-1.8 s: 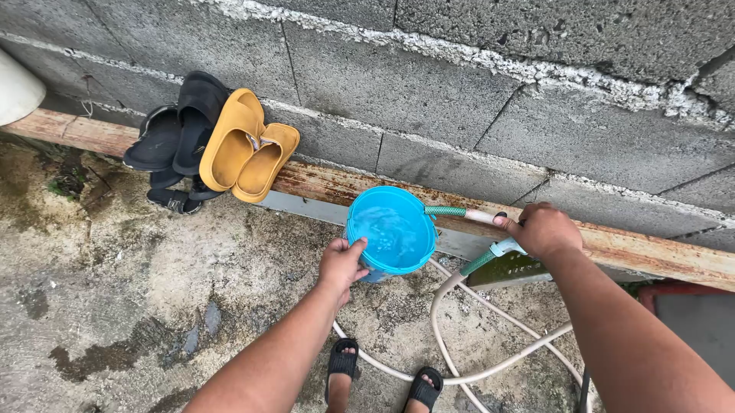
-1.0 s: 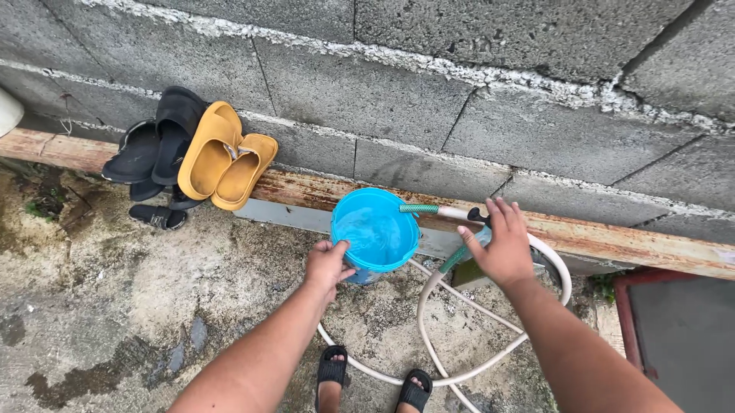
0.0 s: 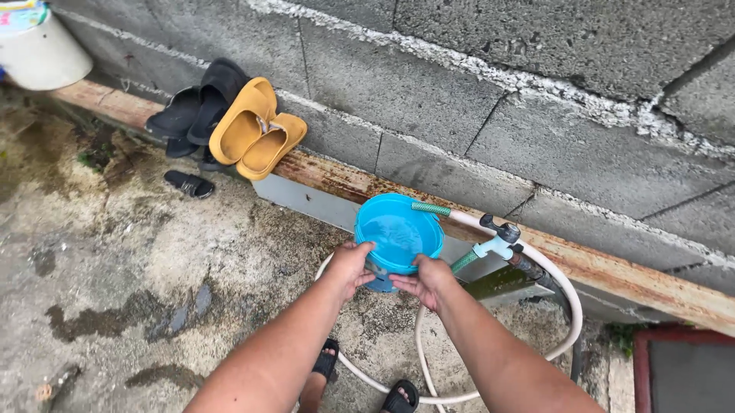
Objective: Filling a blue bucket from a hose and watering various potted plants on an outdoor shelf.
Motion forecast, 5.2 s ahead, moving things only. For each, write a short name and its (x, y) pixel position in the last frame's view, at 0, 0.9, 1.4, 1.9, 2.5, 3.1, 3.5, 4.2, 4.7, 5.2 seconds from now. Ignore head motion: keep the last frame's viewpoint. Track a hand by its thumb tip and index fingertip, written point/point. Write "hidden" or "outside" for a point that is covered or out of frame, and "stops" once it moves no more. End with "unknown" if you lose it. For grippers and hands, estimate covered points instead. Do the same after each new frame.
blue plastic bucket: (397, 237) (304, 295) (17, 356) outside outside outside outside outside outside outside
left hand: (372, 243)/(370, 247) outside/(43, 366) outside unknown
right hand: (414, 258)/(411, 261) (333, 304)/(335, 303) (71, 343)/(84, 346) outside outside outside outside outside outside outside

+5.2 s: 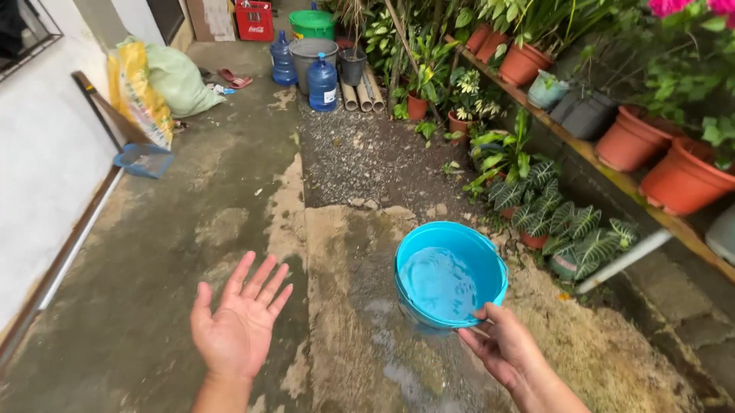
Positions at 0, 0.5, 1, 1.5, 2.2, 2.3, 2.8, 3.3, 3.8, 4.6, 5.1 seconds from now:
blue plastic bucket: (449, 276) (429, 137) (443, 106) (434, 79) (471, 81) (480, 84) (519, 95) (528, 101) (531, 96) (521, 96) (534, 98)
left hand: (199, 281)/(254, 252) (282, 89)/(311, 95) (324, 26)/(349, 37) (347, 11)/(366, 24) (411, 7)/(425, 20) (422, 8)/(435, 21) (464, 24)/(474, 36) (480, 30)/(490, 43) (486, 32)/(494, 45) (492, 29)/(499, 43) (490, 28)/(497, 42)
right hand: (485, 307)/(480, 313) (453, 154)/(452, 159) (451, 118)/(453, 125) (433, 86)/(435, 91) (467, 82)/(470, 91) (477, 83)/(480, 94) (520, 93)/(524, 100) (531, 95)/(535, 106) (535, 90)/(538, 101) (532, 88)/(529, 98) (547, 87)/(547, 99)

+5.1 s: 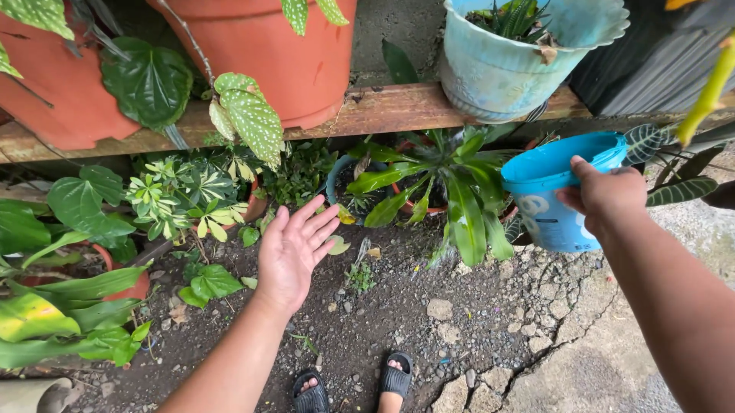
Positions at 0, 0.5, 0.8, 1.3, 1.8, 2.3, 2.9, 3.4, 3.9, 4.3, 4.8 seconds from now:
blue plastic bucket: (563, 189) (530, 228) (495, 261) (493, 211) (481, 229) (438, 196) (454, 153) (415, 176) (552, 215) outside outside
left hand: (281, 208)/(324, 195) (264, 210)/(308, 194) (269, 209)/(313, 191) (265, 216)/(307, 201) (257, 215)/(298, 196) (240, 213)/(273, 195) (237, 203)/(258, 186) (221, 201)/(261, 184) (314, 182)/(365, 165) (664, 270)/(679, 248) outside
right hand: (578, 159)/(598, 171) (573, 217)/(565, 222) (524, 240)/(515, 243) (504, 172)/(501, 179) (511, 211)/(509, 215) (414, 190)/(431, 193) (401, 148)/(420, 139) (428, 178)/(441, 179) (582, 262)/(575, 260) outside outside

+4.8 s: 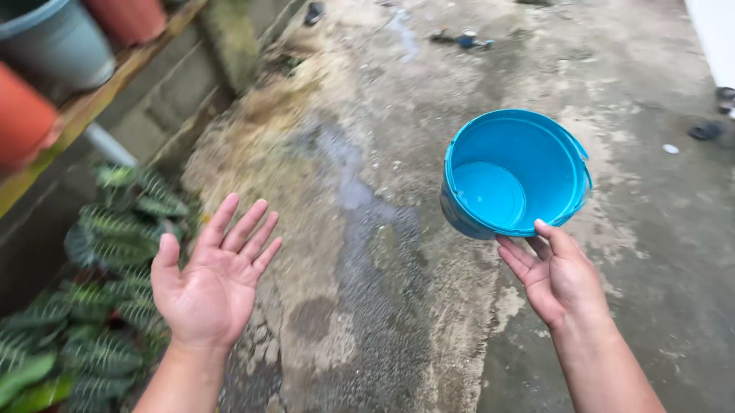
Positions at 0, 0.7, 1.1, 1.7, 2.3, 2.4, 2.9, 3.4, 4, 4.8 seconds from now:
blue plastic bucket: (514, 174) (670, 40) (708, 17) outside outside outside outside outside outside outside
left hand: (163, 234)/(239, 193) outside outside outside outside outside outside outside outside outside
right hand: (542, 223)/(534, 219) (696, 69)/(674, 84) (733, 45)/(712, 57) outside outside outside outside outside outside outside

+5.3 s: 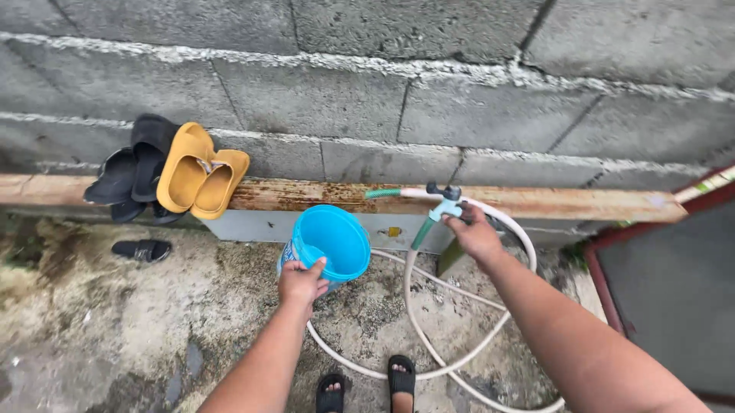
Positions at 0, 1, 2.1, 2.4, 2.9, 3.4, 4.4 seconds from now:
blue plastic bucket: (326, 244) (346, 215) (344, 213) (344, 212) (343, 211) (340, 218) (335, 220)
left hand: (324, 260)/(308, 266) (337, 221)/(327, 233) (333, 230)/(323, 236) (333, 229)/(323, 234) (334, 228)/(324, 233) (331, 238)/(319, 242) (324, 242)/(310, 246)
right hand: (445, 218)/(463, 208) (436, 194)/(447, 178) (445, 189)/(445, 183) (446, 190)/(446, 184) (447, 189)/(446, 181) (446, 190)/(447, 181) (454, 204)/(443, 188)

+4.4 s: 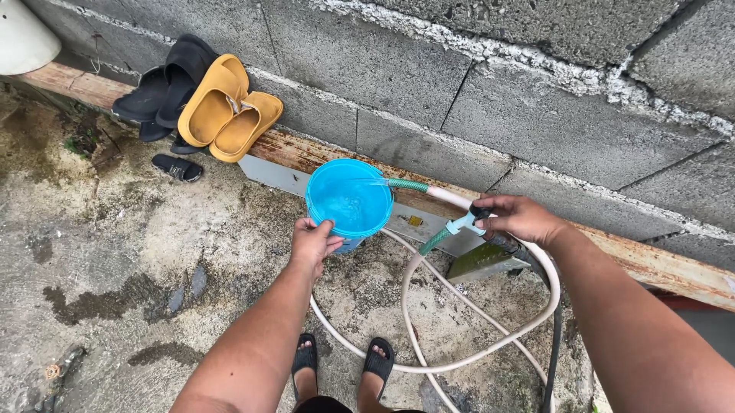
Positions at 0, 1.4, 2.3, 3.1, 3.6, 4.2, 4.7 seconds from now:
blue plastic bucket: (348, 203) (347, 204) (350, 210) (363, 217) (369, 216) (375, 219) (371, 232)
left hand: (331, 222)/(316, 222) (331, 224)/(318, 223) (332, 230)/(319, 229) (343, 235)/(332, 233) (349, 236)/(337, 235) (340, 224)/(327, 228) (122, 294)/(179, 261)
right hand: (478, 225)/(473, 203) (478, 232)/(476, 208) (450, 201)/(481, 214) (450, 203)/(481, 200) (396, 228)/(404, 236) (393, 238)/(391, 241) (390, 248)/(389, 252)

